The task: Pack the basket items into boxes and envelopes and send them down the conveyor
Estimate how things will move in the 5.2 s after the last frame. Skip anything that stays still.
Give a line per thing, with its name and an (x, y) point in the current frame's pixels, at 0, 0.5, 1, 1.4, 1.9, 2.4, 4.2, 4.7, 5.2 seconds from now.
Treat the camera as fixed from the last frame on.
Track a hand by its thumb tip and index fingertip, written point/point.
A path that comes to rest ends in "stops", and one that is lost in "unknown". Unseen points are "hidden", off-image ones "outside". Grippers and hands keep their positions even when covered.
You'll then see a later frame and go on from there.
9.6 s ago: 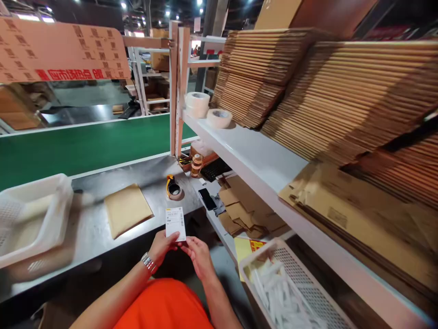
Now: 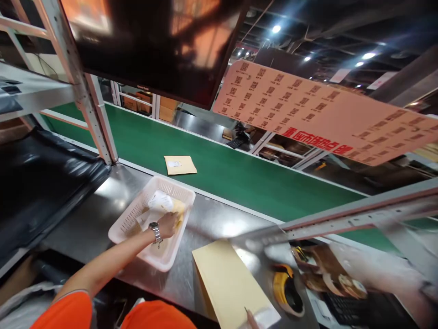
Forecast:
yellow padded envelope with white flap: hidden (222, 284) (218, 263) stops
yellow sheet with 'beauty' lettering: (177, 214) (178, 211) (201, 245) (229, 282) (253, 322) (241, 317) hidden hidden hidden
round tan item in clear bag: (147, 219) (147, 219) (147, 219) (147, 219) (147, 219) (147, 219) hidden (166, 212) (139, 230)
left hand: (180, 222)/(179, 216) (176, 204)/(183, 203) (208, 230)/(209, 230) (222, 251)/(220, 259) (243, 294)/(244, 271) (241, 298)/(235, 298) unknown

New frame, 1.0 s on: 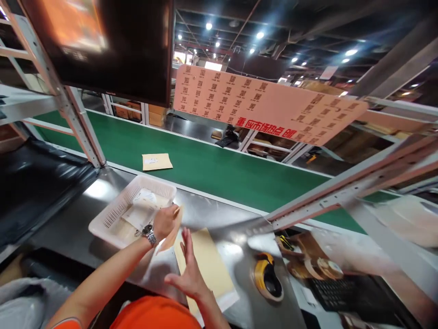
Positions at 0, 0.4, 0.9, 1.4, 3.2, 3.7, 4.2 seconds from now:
yellow sheet with 'beauty' lettering: (171, 229) (196, 261) (217, 296) (204, 292) hidden hidden hidden
round tan item in clear bag: (138, 217) (138, 217) (138, 217) (138, 217) hidden (148, 207) (119, 222)
left hand: (178, 216)/(179, 216) (193, 235)/(191, 243) (211, 272)/(213, 253) (207, 276)/(202, 277) unknown
right hand: (164, 283)/(187, 230) (216, 286)/(210, 255) (226, 279)/(220, 277) (225, 277)/(223, 273) (195, 250)/(196, 251) (159, 205)/(160, 202) (150, 210)/(152, 206)

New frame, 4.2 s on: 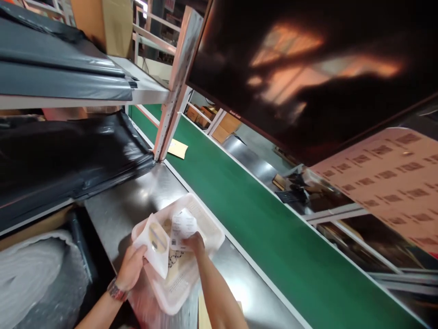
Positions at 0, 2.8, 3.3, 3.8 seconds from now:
yellow padded envelope with white flap: (209, 315) (209, 315) (209, 315) (203, 328)
round tan item in clear bag: (155, 242) outside outside outside
right hand: (185, 241)/(188, 237) outside outside outside

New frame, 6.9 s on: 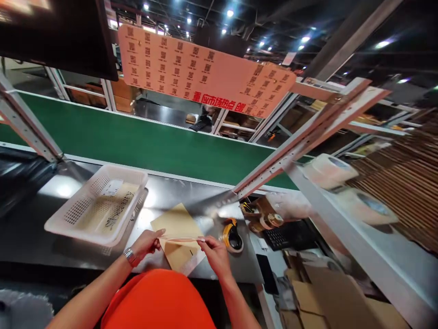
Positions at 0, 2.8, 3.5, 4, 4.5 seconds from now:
yellow padded envelope with white flap: (179, 233) (180, 236) (174, 226) stops
left hand: (165, 226)/(155, 241) (179, 250)/(188, 241) (182, 249)/(184, 233) unknown

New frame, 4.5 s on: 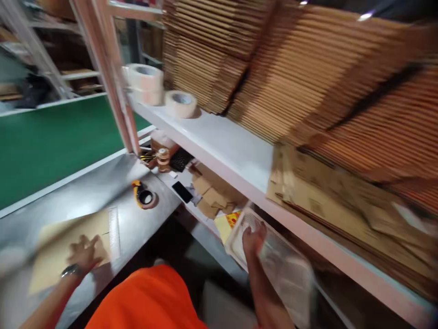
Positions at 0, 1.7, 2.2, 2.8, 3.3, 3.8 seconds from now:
yellow padded envelope with white flap: (74, 247) (96, 237) (81, 244) (53, 259) stops
white shipping label: outside outside outside outside (25, 290) (82, 271)
left hand: (103, 259)/(99, 236) outside outside outside (31, 290)/(64, 272) (101, 267)/(109, 261)
right hand: (240, 221)/(243, 215) (99, 245)/(107, 227) unknown

